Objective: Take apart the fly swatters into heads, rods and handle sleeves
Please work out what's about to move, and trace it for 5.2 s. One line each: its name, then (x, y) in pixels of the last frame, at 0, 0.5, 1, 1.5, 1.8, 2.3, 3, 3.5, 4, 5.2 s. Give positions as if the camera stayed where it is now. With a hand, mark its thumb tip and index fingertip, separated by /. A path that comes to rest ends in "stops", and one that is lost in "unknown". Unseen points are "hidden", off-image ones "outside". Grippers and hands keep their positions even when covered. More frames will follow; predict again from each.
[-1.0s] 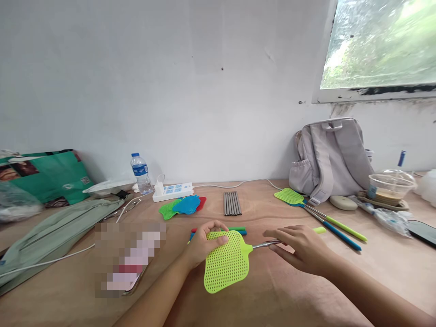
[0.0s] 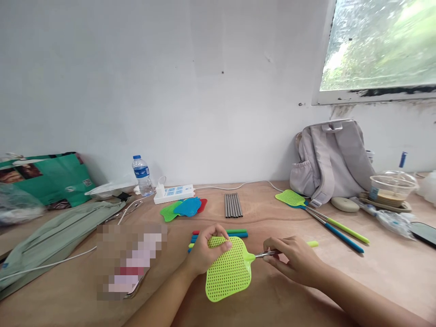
lime green fly swatter: (259, 256) (263, 208) (312, 209) (318, 212) stops
blue handle sleeve: (239, 235) (239, 235) (239, 235) (239, 235) (239, 235) (239, 235) (238, 235) (240, 239) (244, 248) (242, 242)
metal rod: (240, 204) (240, 204) (240, 204) (240, 204) (240, 204) (241, 206) (263, 208) (273, 220) (278, 221) (277, 225)
left hand: (231, 243)/(225, 241) (193, 214)/(191, 218) (194, 216)/(192, 221) (215, 229)/(215, 234) (212, 235)/(217, 234) (212, 232)/(216, 235) (225, 243)/(238, 236) (231, 253)/(245, 251) (226, 245)/(233, 240) (229, 246)/(235, 246)
right hand: (267, 258)/(267, 255) (286, 219)/(279, 217) (305, 209)/(301, 202) (252, 225)/(245, 219) (246, 219)/(241, 214) (247, 218)/(246, 217) (258, 212)/(262, 213) (272, 216)/(279, 225) (266, 224)/(270, 225) (270, 224)/(269, 227)

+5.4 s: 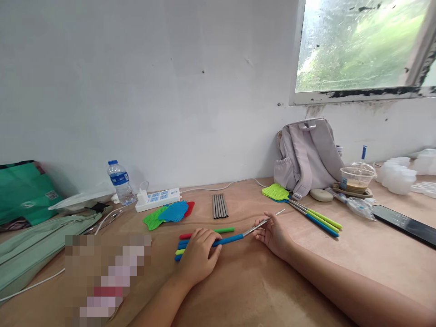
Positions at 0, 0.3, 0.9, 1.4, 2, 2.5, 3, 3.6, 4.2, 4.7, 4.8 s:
blue swatter head: (174, 212) (174, 212) (174, 212) (174, 212) (174, 212) (174, 211) (175, 211) (182, 205) (216, 238) stops
blue handle sleeve: (229, 240) (231, 239) (239, 246) (238, 247) (244, 239) (244, 236) (244, 237) (252, 221) (275, 224) (302, 227) (301, 226)
metal rod: (263, 223) (266, 225) (264, 231) (265, 237) (265, 226) (265, 225) (265, 226) (271, 218) (255, 239) (253, 228) (253, 228)
left hand: (219, 245)/(223, 244) (222, 245)/(225, 244) (229, 255)/(234, 254) (229, 256)/(233, 255) (189, 226)/(194, 226) (178, 226)/(182, 220) (178, 226)/(181, 218) (180, 221)/(181, 205) (210, 233)/(202, 214) stops
right hand: (263, 212)/(259, 223) (264, 210)/(257, 224) (253, 228)/(243, 238) (252, 231)/(243, 245) (255, 216)/(254, 229) (255, 218)/(255, 227) (254, 218)/(254, 227) (258, 214)/(260, 218) (261, 244)/(246, 237) (266, 230)/(254, 222) (265, 230)/(254, 223)

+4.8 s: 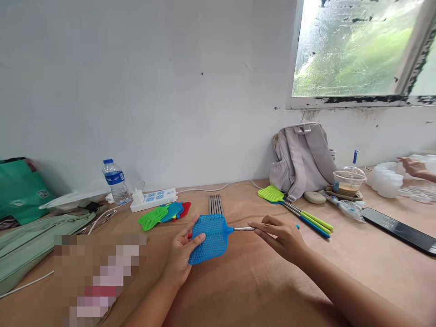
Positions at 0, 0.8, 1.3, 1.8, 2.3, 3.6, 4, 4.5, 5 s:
blue swatter head: (210, 238) (212, 244) (213, 246) (216, 250) (222, 276) (209, 250) (220, 205) (265, 196) (262, 197)
blue handle sleeve: (294, 227) (293, 224) (292, 231) (283, 235) (289, 221) (283, 233) (275, 215) (292, 220) (311, 225)
metal rod: (247, 229) (250, 233) (251, 237) (253, 242) (258, 241) (249, 241) (253, 211) (288, 209) (285, 210)
left hand: (206, 233)/(198, 215) (213, 239)/(199, 219) (216, 245)/(201, 224) (219, 255)/(208, 234) (224, 270)/(239, 265) (219, 250)/(213, 257) (177, 221)/(176, 218) (161, 224)/(160, 225) (196, 235)/(201, 234)
right hand: (259, 231)/(249, 224) (258, 234)/(251, 230) (256, 239)/(255, 239) (255, 242)/(261, 246) (260, 247)/(261, 241) (251, 249)/(252, 245) (271, 217)/(265, 215) (298, 215)/(295, 213) (235, 222)/(228, 220)

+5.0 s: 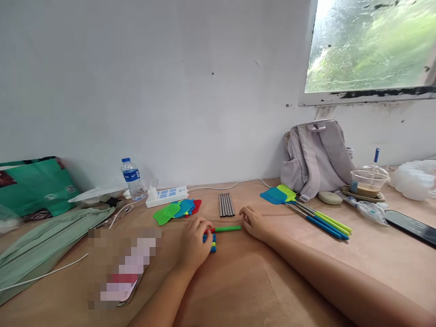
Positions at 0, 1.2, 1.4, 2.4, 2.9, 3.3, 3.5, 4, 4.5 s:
green handle sleeve: (228, 228) (247, 241) (247, 241) (251, 251) (253, 257) (252, 245) (249, 246) (254, 251) (259, 237)
metal rod: (232, 204) (251, 203) (274, 206) (283, 231) (281, 239) (273, 230) (268, 234) (272, 233) (284, 223)
left hand: (209, 231)/(213, 230) (236, 249)/(247, 238) (235, 248)/(246, 238) (243, 259)/(250, 253) (244, 267)/(249, 260) (243, 255)/(249, 250) (240, 255)/(246, 250) (246, 261)/(251, 256) (190, 225)/(199, 220)
right hand: (246, 220)/(239, 218) (255, 203)/(259, 206) (267, 212)/(269, 212) (266, 222)/(254, 229) (259, 231)/(239, 231) (262, 216)/(255, 227) (263, 218)/(262, 226) (260, 225)/(260, 239) (264, 216)/(266, 232)

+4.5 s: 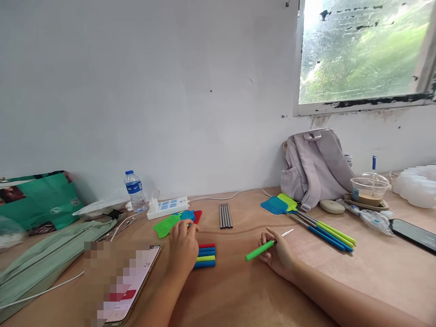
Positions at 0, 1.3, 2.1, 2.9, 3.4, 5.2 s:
green swatter head: (166, 225) (194, 209) (225, 254) (221, 257) (223, 266) (278, 203)
green handle sleeve: (260, 250) (277, 268) hidden (304, 246) (300, 245) hidden
metal rod: (283, 235) (276, 229) (257, 235) (255, 245) (261, 254) (300, 217)
left hand: (189, 237)/(199, 233) (190, 228)/(192, 218) (224, 247)/(214, 238) (223, 246)/(212, 229) (231, 255)/(226, 234) unknown
right hand: (264, 228)/(266, 244) (265, 225)/(271, 244) (263, 242)/(251, 230) (263, 248)/(252, 243) (264, 260)/(266, 255) (309, 224)/(301, 228)

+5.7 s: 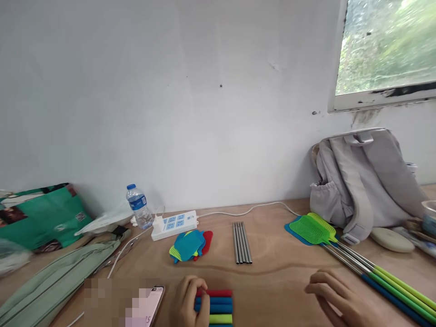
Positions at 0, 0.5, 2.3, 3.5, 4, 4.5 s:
blue handle sleeve: outside outside outside (273, 316) outside outside
metal rod: (247, 243) (248, 243) (287, 254) (302, 277) (306, 300) (314, 302)
left hand: (200, 292)/(206, 296) (207, 323)/outside (263, 311)/(275, 316) (281, 314)/(281, 305) outside/(277, 321) outside/(279, 309)
right hand: (318, 302)/(308, 299) (253, 252)/(249, 253) (287, 258)/(290, 267) (294, 256)/(285, 292) (279, 302)/(271, 308) (283, 302)/(271, 303)

